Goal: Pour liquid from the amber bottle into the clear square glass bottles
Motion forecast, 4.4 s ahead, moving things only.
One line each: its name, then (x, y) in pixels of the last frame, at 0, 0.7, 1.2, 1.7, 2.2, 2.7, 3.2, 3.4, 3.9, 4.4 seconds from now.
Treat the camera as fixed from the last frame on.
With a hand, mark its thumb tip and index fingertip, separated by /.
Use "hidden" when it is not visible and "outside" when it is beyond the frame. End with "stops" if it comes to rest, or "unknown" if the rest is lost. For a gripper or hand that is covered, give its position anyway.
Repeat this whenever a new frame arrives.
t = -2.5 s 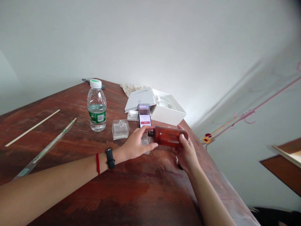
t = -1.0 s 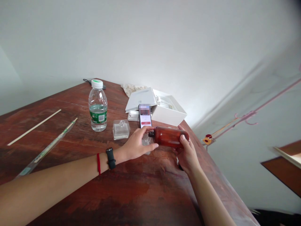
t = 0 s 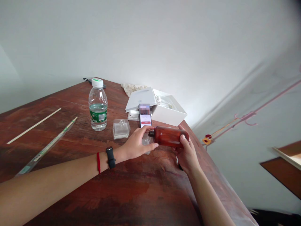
right hand: (179, 134)/(179, 126) (180, 135)/(179, 126) (179, 135)/(179, 127) (180, 134)/(179, 126) (179, 135)/(178, 127) (179, 135)/(179, 127) (179, 135)/(179, 127) (179, 135)/(178, 129) (179, 136)/(180, 132) (179, 136)/(180, 132)

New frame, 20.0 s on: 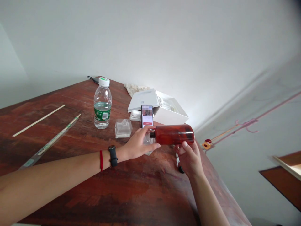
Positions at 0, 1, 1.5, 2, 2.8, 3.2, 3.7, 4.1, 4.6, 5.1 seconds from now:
amber plastic bottle: (173, 134) (173, 134) (173, 134) (173, 133) (171, 132) (172, 132) (171, 130) (170, 129) (169, 126) (169, 125)
right hand: (181, 141)/(183, 132) (181, 140)/(183, 133) (181, 139)/(182, 132) (180, 139)/(182, 131) (180, 138)/(181, 130) (180, 138)/(181, 130) (179, 135)/(182, 125) (177, 132)/(182, 121) (175, 129)/(180, 117) (175, 129)/(181, 115)

